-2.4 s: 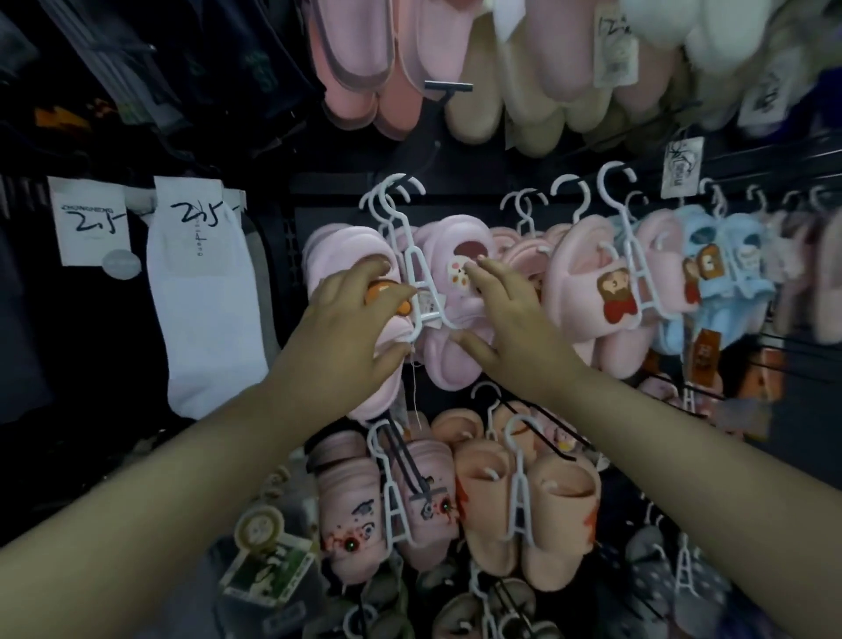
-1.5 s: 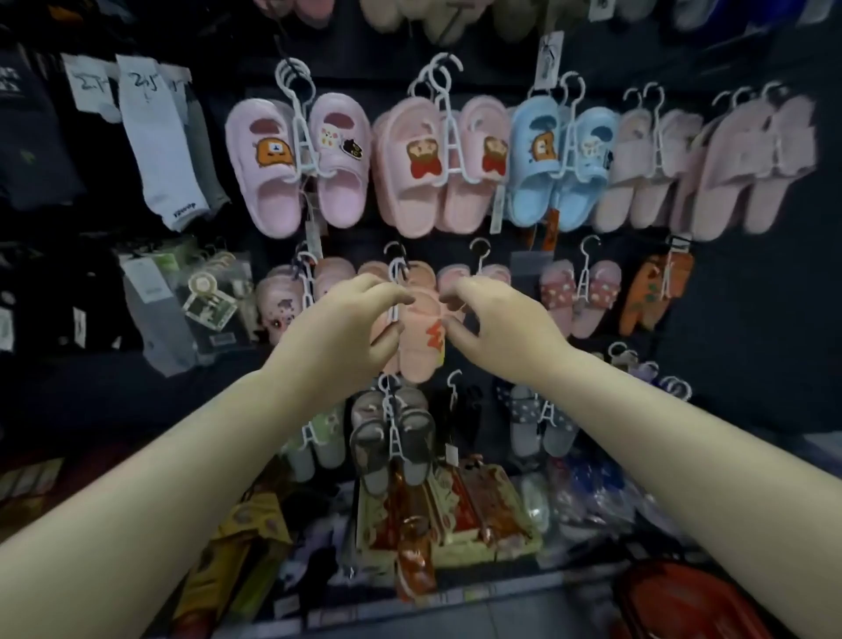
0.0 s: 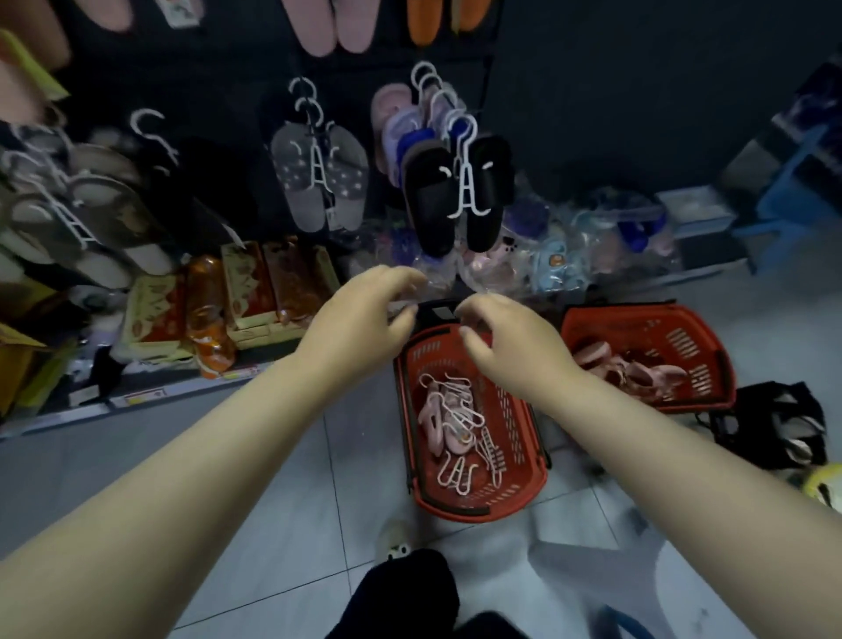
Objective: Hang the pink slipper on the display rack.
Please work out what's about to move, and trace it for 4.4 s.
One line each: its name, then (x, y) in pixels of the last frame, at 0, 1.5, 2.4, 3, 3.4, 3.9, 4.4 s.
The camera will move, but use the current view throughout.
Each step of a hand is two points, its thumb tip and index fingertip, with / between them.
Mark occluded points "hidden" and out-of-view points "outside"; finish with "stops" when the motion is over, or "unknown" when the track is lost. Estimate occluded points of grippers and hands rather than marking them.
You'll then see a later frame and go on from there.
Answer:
light pink slipper with bear charm: (433, 422) (432, 405) (458, 433) (481, 469) (460, 465) (444, 455) (447, 450)
white plastic slipper hanger: hidden (455, 416) (472, 382) (473, 433) (473, 429) (483, 442) (470, 415)
left hand: (415, 302)/(428, 273) (437, 410)/(421, 397) (456, 442)/(456, 449) (456, 455)/(462, 445) (452, 454)/(428, 437) (443, 452)/(440, 423) (449, 468)/(443, 429)
right hand: (461, 325)/(455, 310) (464, 419)/(471, 401) (488, 385)/(478, 384) (491, 451)/(496, 445) (483, 446)/(484, 449) (498, 441)/(499, 447) (481, 422)/(480, 425)

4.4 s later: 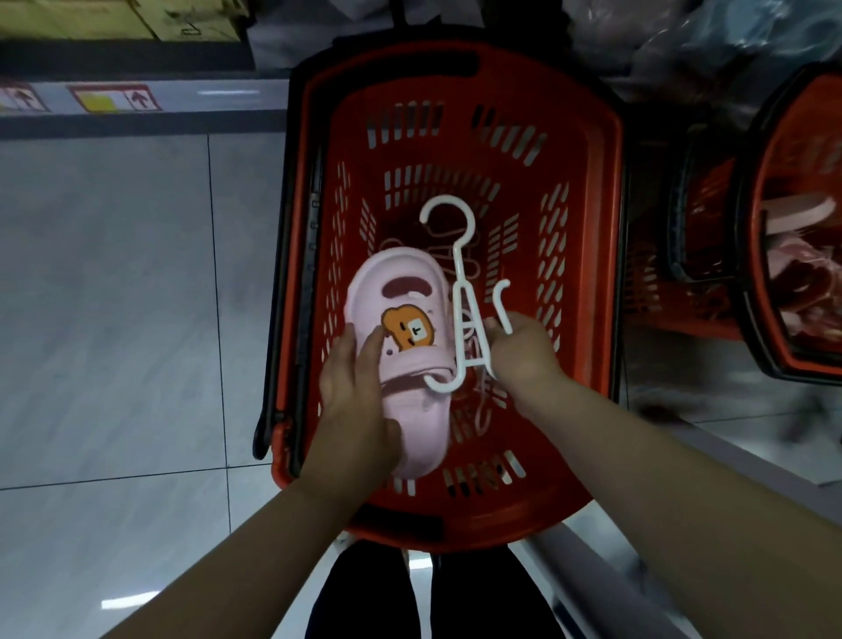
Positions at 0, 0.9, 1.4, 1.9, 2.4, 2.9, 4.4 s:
light pink slipper with bear charm: (401, 358) (403, 373) (401, 367) (394, 365) (398, 369) (367, 333) hidden
light pink slipper with bunny charm: (447, 299) (447, 299) (447, 299) (392, 293) (451, 265) (540, 298) hidden
white plastic slipper hanger: (466, 306) (438, 335) (437, 324) (430, 333) (442, 329) (439, 283) hidden
left hand: (383, 417)/(387, 328) (442, 395)/(421, 316) (442, 396)/(424, 331) (429, 393)/(414, 354) (439, 417)/(429, 361) (430, 384)/(417, 320) unknown
right hand: (489, 324)/(482, 335) (458, 339)/(449, 356) (477, 289)/(445, 330) (411, 305)/(415, 294) (470, 291)/(489, 238) (507, 313)/(518, 192) unknown

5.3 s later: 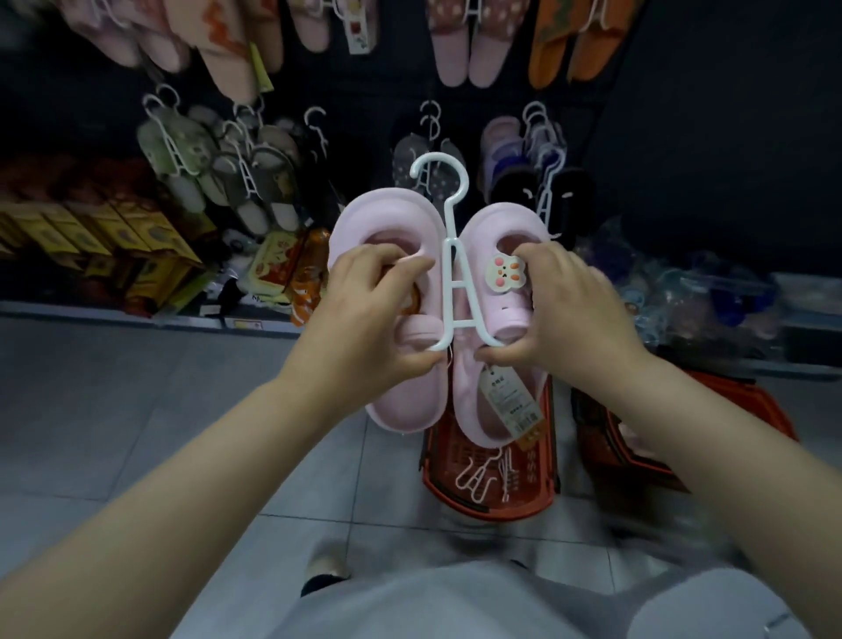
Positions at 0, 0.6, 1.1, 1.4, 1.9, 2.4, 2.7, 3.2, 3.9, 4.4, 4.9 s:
light pink slipper with bear charm: (392, 306) (118, 140) outside outside outside outside outside outside outside outside outside
light pink slipper with bunny charm: (501, 323) (266, 152) outside outside outside outside outside outside outside outside outside
white plastic slipper hanger: (455, 264) (164, 79) outside outside outside outside outside outside outside outside outside
left hand: (443, 349)/(420, 262) (157, 179)/(168, 122) outside outside outside outside outside outside outside outside outside
right hand: (471, 354)/(511, 260) (214, 187)/(278, 75) outside outside outside outside outside outside outside outside outside

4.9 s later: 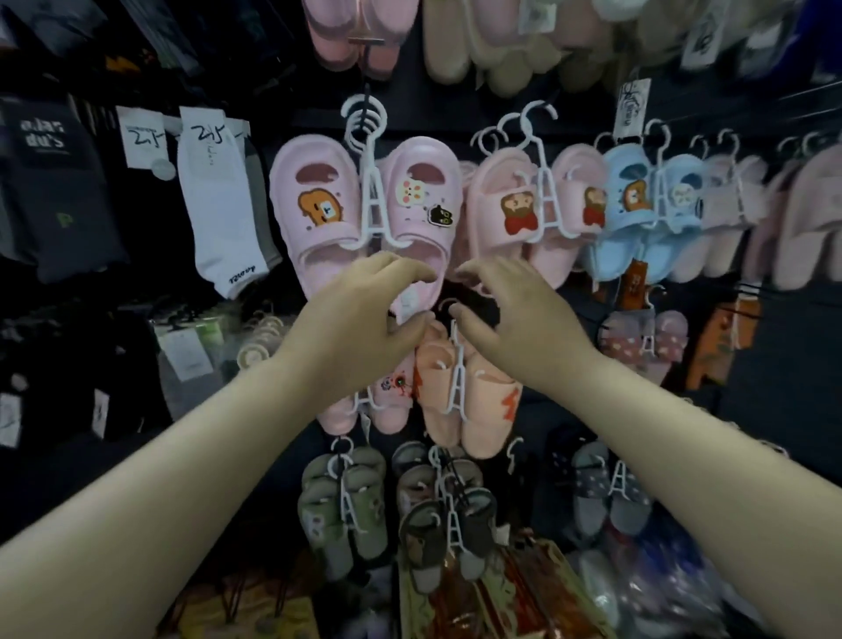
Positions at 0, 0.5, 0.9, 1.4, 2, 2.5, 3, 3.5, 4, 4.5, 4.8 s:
left hand: (422, 311)/(430, 272) (660, 532)/(654, 454) outside outside outside outside outside outside outside outside outside
right hand: (452, 302)/(456, 271) (682, 524)/(660, 455) outside outside outside outside outside outside outside outside outside

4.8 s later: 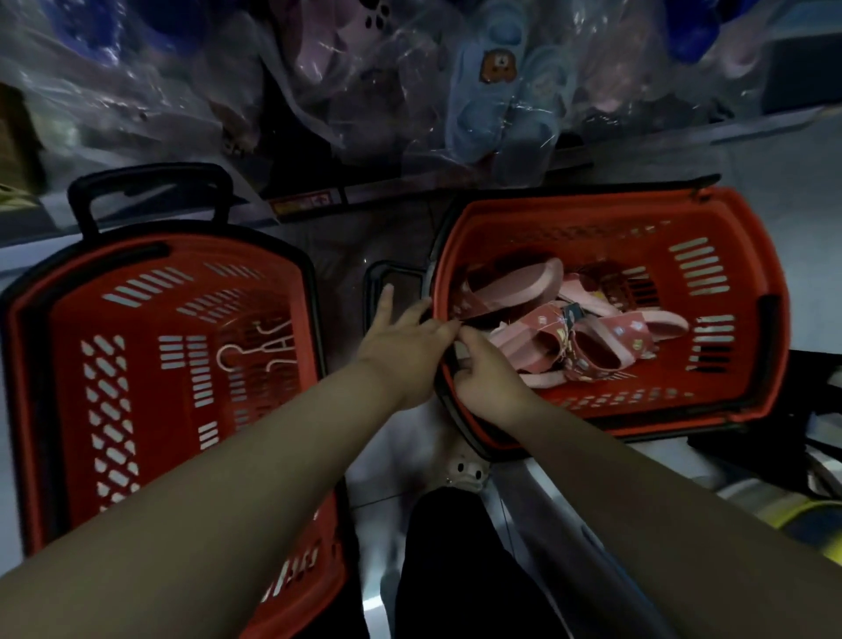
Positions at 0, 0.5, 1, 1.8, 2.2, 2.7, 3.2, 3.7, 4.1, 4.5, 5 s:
red shopping basket: (605, 319) (492, 330) (496, 319) stops
pink slipper with patterned coral strap and teal tag: (524, 340) (524, 340) (428, 352) (425, 378) (381, 402) (355, 396) (258, 381) (367, 404) (426, 371) (465, 370) (407, 401)
pink slipper with patterned coral strap: (621, 337) (621, 337) (621, 337) (621, 337) (621, 337) (495, 319) (421, 326) (468, 167) (442, 230) (426, 258) (363, 282)
left hand: (431, 359)/(460, 304) (350, 354)/(347, 328) (403, 377)/(400, 346) (410, 393)/(393, 357) (371, 348)/(362, 312) (332, 347)/(323, 307) (243, 346)/(228, 292) (355, 355)/(333, 331) (410, 322)/(367, 241) (436, 311)/(444, 279) (393, 321)/(388, 331)
right hand: (451, 369)/(436, 337) (359, 376)/(345, 350) (438, 373)/(456, 345) (466, 352)/(462, 321) (412, 356)/(419, 334) (504, 308)/(512, 301) (423, 215)/(417, 242) (539, 138)/(519, 162) (544, 194)/(543, 193) (508, 218)/(530, 194) (378, 356)/(405, 215)

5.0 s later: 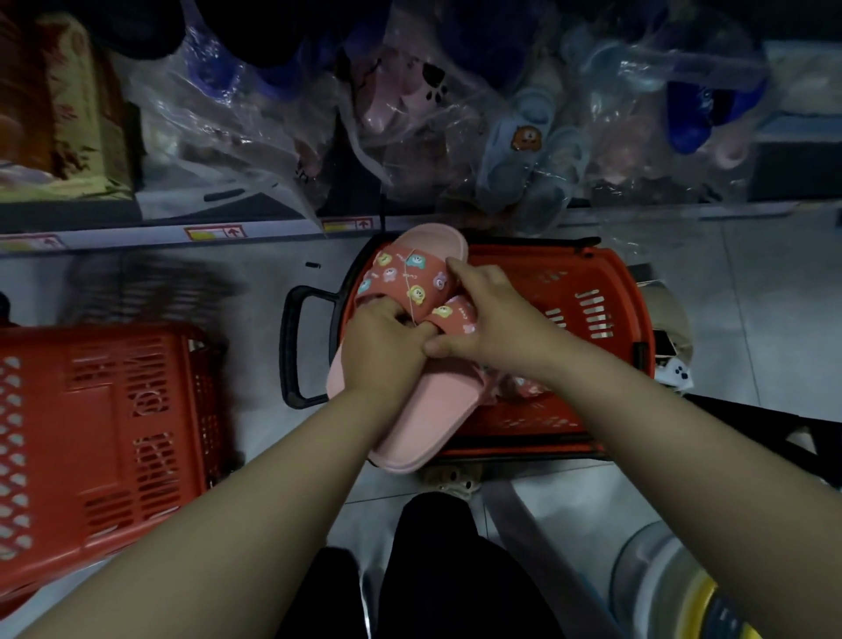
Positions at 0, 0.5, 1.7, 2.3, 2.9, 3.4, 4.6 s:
red shopping basket: (105, 451) (105, 451) (105, 451) (105, 451) (105, 451) (105, 451) (10, 420)
pink slipper with patterned coral strap and teal tag: (437, 382) (344, 418) (140, 387) outside outside outside outside
pink slipper with patterned coral strap: (399, 296) (299, 318) (47, 389) outside outside outside outside
left hand: (432, 324)/(425, 332) (336, 356)/(322, 377) (76, 379)/(59, 263) outside outside outside outside
right hand: (420, 347)/(449, 250) (325, 373)/(350, 281) (66, 401)/(74, 295) outside outside outside outside

